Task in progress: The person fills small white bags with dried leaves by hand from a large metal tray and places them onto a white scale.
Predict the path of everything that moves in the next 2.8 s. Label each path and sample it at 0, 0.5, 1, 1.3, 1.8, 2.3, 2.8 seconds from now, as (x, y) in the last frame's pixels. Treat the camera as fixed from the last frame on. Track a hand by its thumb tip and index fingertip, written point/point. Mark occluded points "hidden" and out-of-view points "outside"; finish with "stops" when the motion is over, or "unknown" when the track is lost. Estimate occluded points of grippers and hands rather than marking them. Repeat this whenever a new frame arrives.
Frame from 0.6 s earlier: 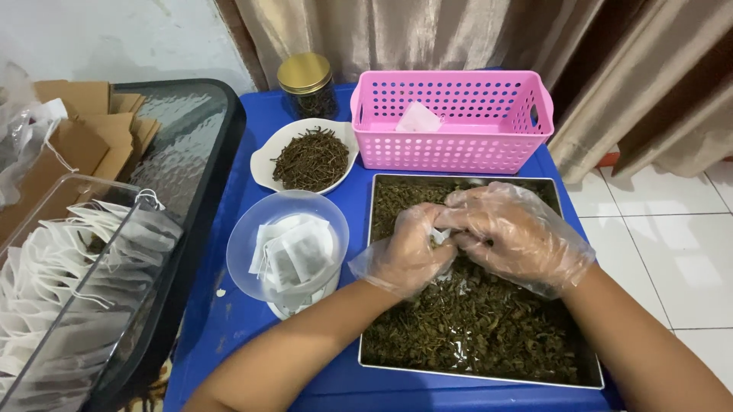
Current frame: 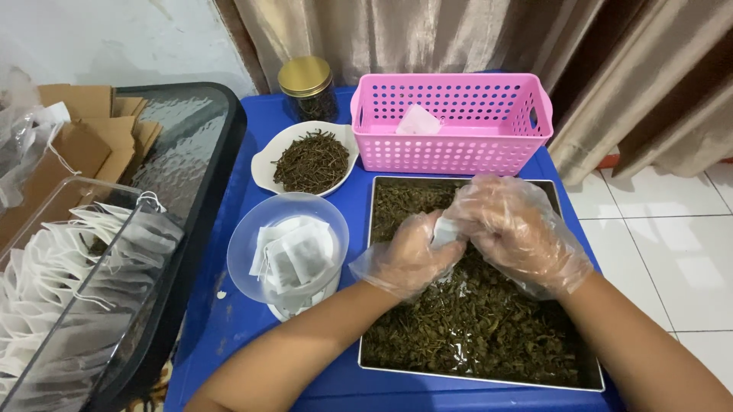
small white drawstring tea bag: (444, 232) (449, 226) (447, 220) (447, 227) (442, 223) (426, 216) (430, 222)
left hand: (455, 246)/(460, 228) (457, 236)/(467, 222) (440, 211)/(454, 205) (436, 210)/(448, 207) (455, 237)/(457, 216) (437, 227)/(441, 212) (436, 232)/(438, 220)
right hand: (459, 215)/(448, 209) (458, 211)/(448, 216) (456, 219)/(451, 202) (452, 236)/(436, 212) (457, 218)/(431, 197) (457, 217)/(459, 204) (460, 218)/(457, 210)

